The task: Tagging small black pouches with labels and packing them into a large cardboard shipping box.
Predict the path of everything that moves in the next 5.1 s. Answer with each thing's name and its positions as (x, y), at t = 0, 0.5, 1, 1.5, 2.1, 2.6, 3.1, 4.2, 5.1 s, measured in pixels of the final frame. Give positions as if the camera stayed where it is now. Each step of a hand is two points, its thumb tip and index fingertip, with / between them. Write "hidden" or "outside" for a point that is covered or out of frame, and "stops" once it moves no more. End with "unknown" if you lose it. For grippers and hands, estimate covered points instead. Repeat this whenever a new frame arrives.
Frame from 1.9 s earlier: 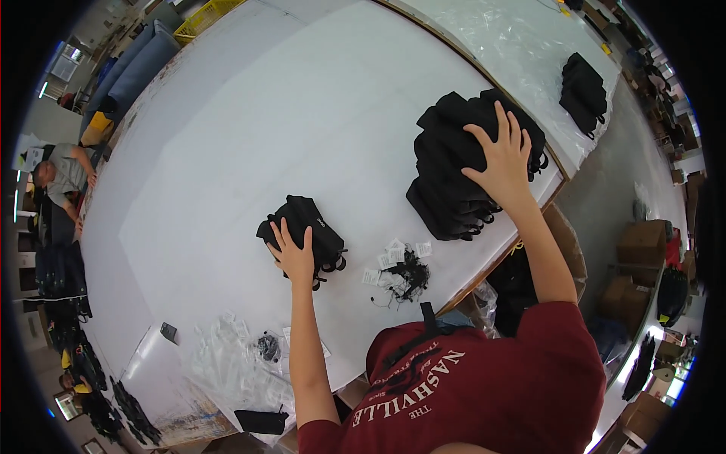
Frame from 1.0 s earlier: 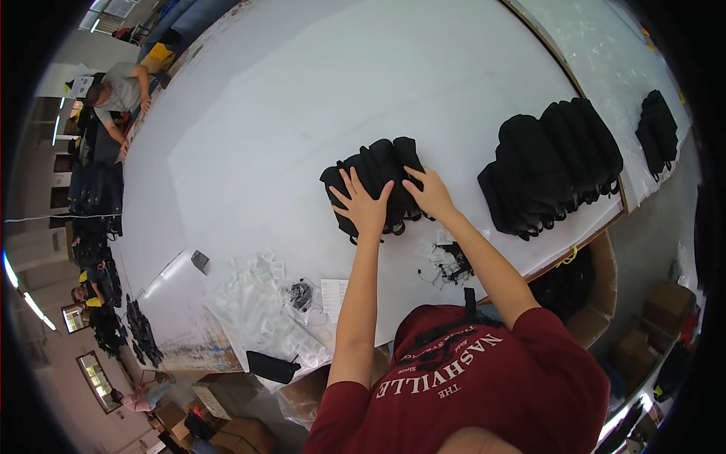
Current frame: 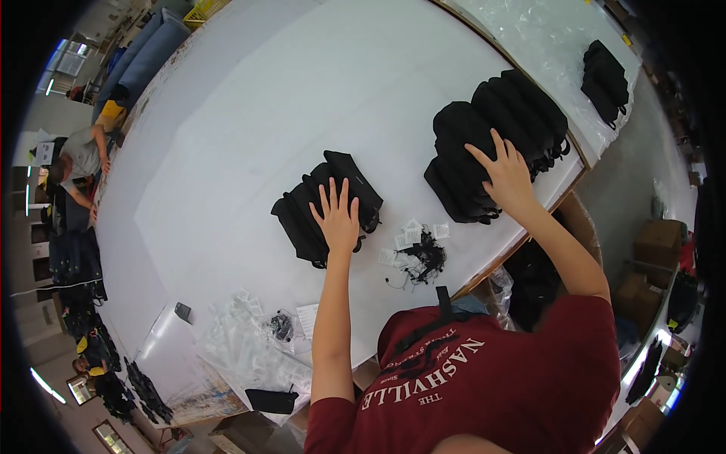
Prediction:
row of black pouches: (323, 212) (323, 212) (323, 212) (324, 206) (338, 198) (338, 198) (334, 196) (345, 194) (309, 241)
pair of black pouches: (467, 138) (371, 148) (382, 150) (365, 168) (380, 167) (380, 167) hidden hidden hidden
pair of black pouches: hidden hidden hidden hidden (535, 101) (531, 95) (396, 143) (394, 155) hidden
left hand: (355, 199)/(346, 180) (356, 197)/(345, 177) (368, 192)/(351, 172) (377, 193)/(359, 172) (381, 189)/(371, 169) unknown
right hand: (488, 180)/(471, 146) (392, 186)/(388, 164) (405, 155)/(400, 139) (378, 183)/(368, 174) (507, 143)/(511, 118) (534, 113)/(537, 103) (399, 155)/(403, 145) (392, 158)/(397, 147) (346, 225)/(336, 196)

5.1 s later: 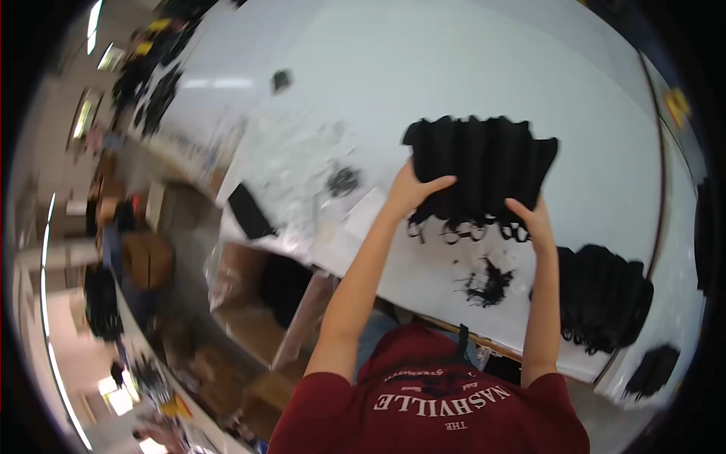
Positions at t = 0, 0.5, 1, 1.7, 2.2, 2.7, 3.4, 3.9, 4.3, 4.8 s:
row of black pouches: (479, 170) (268, 289) (297, 272) (320, 270) (318, 268) (318, 267) hidden hidden hidden hidden
black pouch: hidden hidden hidden hidden hidden hidden hidden (630, 314) (644, 297) (480, 206)
left hand: (448, 179)/(431, 152) (280, 316)/(271, 307) (301, 285)/(299, 283) (317, 280)/(310, 287) (327, 276)/(316, 266) (320, 279)/(305, 276) (350, 323)/(349, 326) (506, 300)/(503, 300) (566, 311)/(571, 297) (496, 208)/(486, 190)
right hand: (500, 199)/(512, 176) (303, 302)/(305, 257) (303, 269)/(314, 248) (333, 261)/(338, 245) (330, 261)/(328, 240) (328, 269)/(319, 248) (340, 322)/(340, 319) (608, 328)/(627, 325) (626, 329)/(634, 323) (539, 274)/(559, 255)

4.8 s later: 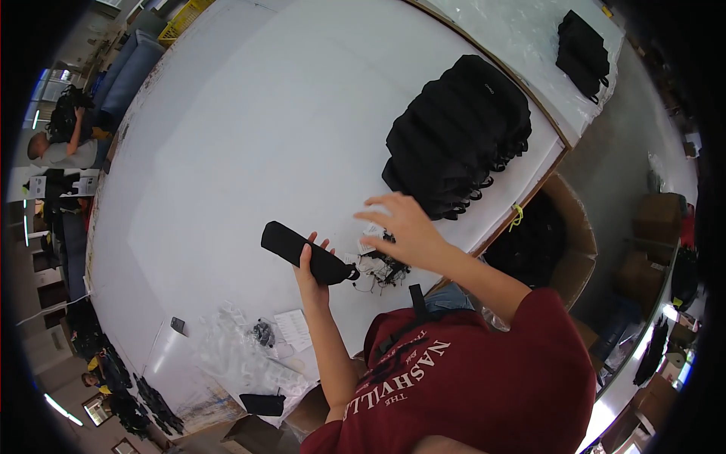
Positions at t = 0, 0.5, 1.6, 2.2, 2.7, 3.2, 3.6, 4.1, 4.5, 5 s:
black pouch: (306, 253) (302, 253) (264, 234) (265, 230) (263, 227) (262, 229) (262, 229) (256, 232) (257, 224) hidden
black pouch: hidden (432, 134) (283, 227) (286, 227) (283, 223) (274, 216) (275, 224) (271, 232) hidden hidden
black pouch: hidden hidden hidden (419, 147) (414, 143) (287, 208) (289, 214) (286, 222) (283, 214) hidden
black pouch: hidden hidden hidden (440, 125) (433, 127) (301, 195) (324, 172) (331, 176) (320, 178) (300, 194)
left hand: (308, 246)/(301, 235) (300, 248)/(298, 248) (297, 233)/(265, 224) (302, 234)/(266, 217) (300, 230)/(265, 217) (295, 225)/(265, 220) (298, 223)/(265, 220) (277, 232)/(255, 226) (299, 213)/(254, 215) (303, 205)/(259, 209)
right hand: (372, 238)/(364, 207) (445, 151)/(436, 137) (326, 224)/(313, 208) (445, 173)/(443, 137) (437, 169)/(439, 141) (302, 228)/(309, 203) (337, 171)/(341, 160) (317, 208)/(308, 198) (330, 189)/(321, 174) (314, 217)/(304, 192)

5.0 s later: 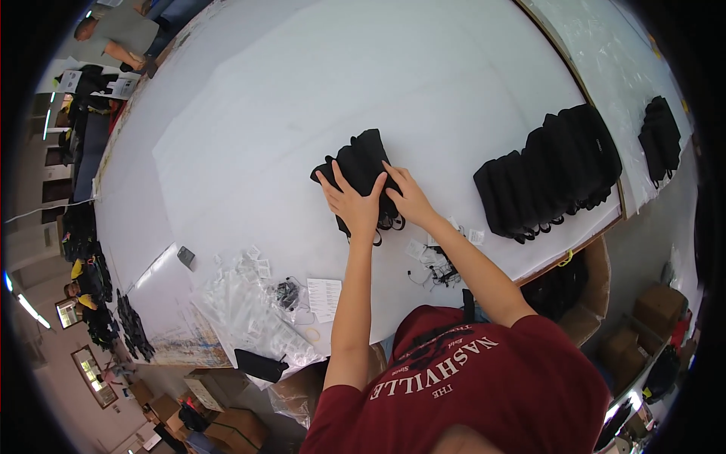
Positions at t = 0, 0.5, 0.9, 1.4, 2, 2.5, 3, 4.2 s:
black pouch: (491, 199) (488, 193) (471, 159) (401, 166) (385, 153) (393, 164) (393, 164) hidden
pair of black pouches: hidden hidden hidden (495, 189) (495, 189) (494, 181) (494, 179) (421, 155)
row of black pouches: (354, 182) (356, 183) (356, 183) (356, 186) (353, 181) (360, 181) (360, 181) (374, 175)
right hand: (386, 191)/(382, 162) (477, 208)/(483, 186) (485, 164)/(487, 149) (407, 159)/(405, 147) (392, 176)/(391, 154) (462, 192)/(476, 167) (483, 207)/(492, 185) (437, 159)/(434, 148)

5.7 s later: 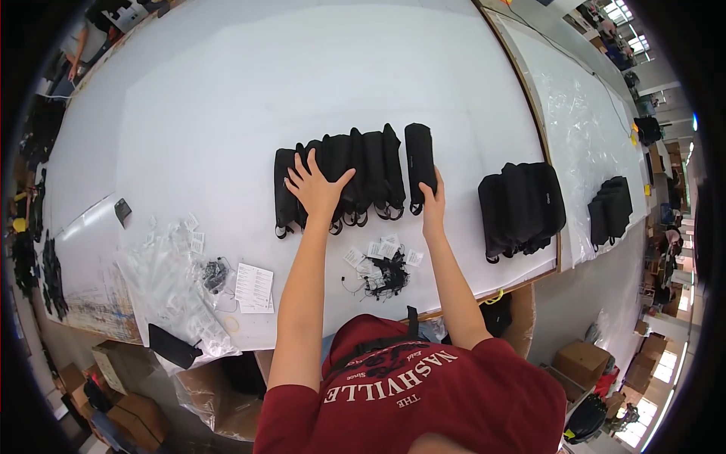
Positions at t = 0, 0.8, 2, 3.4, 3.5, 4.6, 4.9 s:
black pouch: (421, 162) (408, 170) (402, 170) hidden hidden hidden hidden
row of black pouches: (338, 178) (338, 178) (348, 179) (239, 301) (231, 317) (239, 379) (238, 383)
right hand: (418, 184)/(428, 168) (512, 213)/(527, 186) (418, 169)/(423, 157) (301, 302)/(307, 261) (294, 320)/(297, 280) (237, 363)/(229, 349) (232, 362)/(231, 352)

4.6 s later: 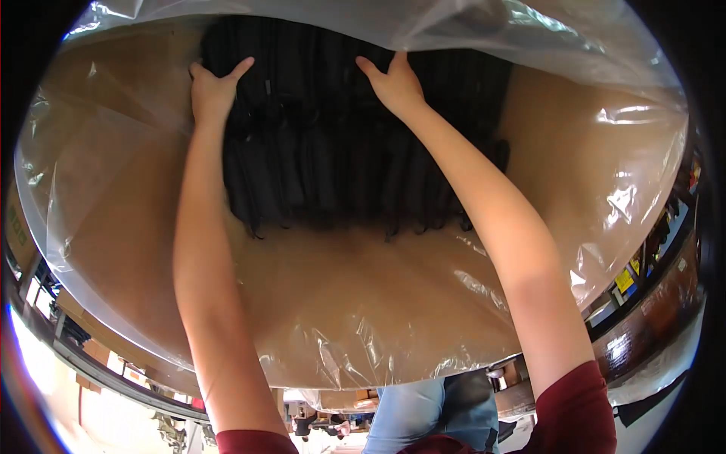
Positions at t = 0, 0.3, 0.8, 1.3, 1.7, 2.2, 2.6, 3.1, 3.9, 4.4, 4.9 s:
row of black pouches: (304, 68) (295, 70) (282, 63) (282, 63) hidden hidden hidden hidden hidden hidden hidden
black pouch: hidden hidden hidden hidden hidden (499, 428) (503, 435) (546, 408) (554, 385) (562, 382) (564, 379)
black pouch: hidden hidden hidden hidden hidden hidden hidden (504, 435) (543, 377) (551, 383) (550, 381)
left hand: (251, 59)/(206, 57) (278, 52)/(239, 30) (398, 167)/(374, 123) (425, 411)/(435, 394) (465, 399)/(462, 380) (496, 407)/(496, 398) (505, 428)/(506, 419) (550, 413)/(546, 398) (559, 386)/(569, 378) (543, 386)/(563, 380) (543, 383)/(562, 378)
right hand: (356, 60)/(395, 41) (362, 44)/(381, 40) (443, 120)/(450, 103) (483, 394)/(479, 389) (468, 424)/(466, 410) (490, 428)/(491, 432) (493, 435)/(493, 439) (499, 434)/(501, 437) (539, 381)/(545, 375) (517, 406)/(524, 410) (501, 424)/(501, 425)

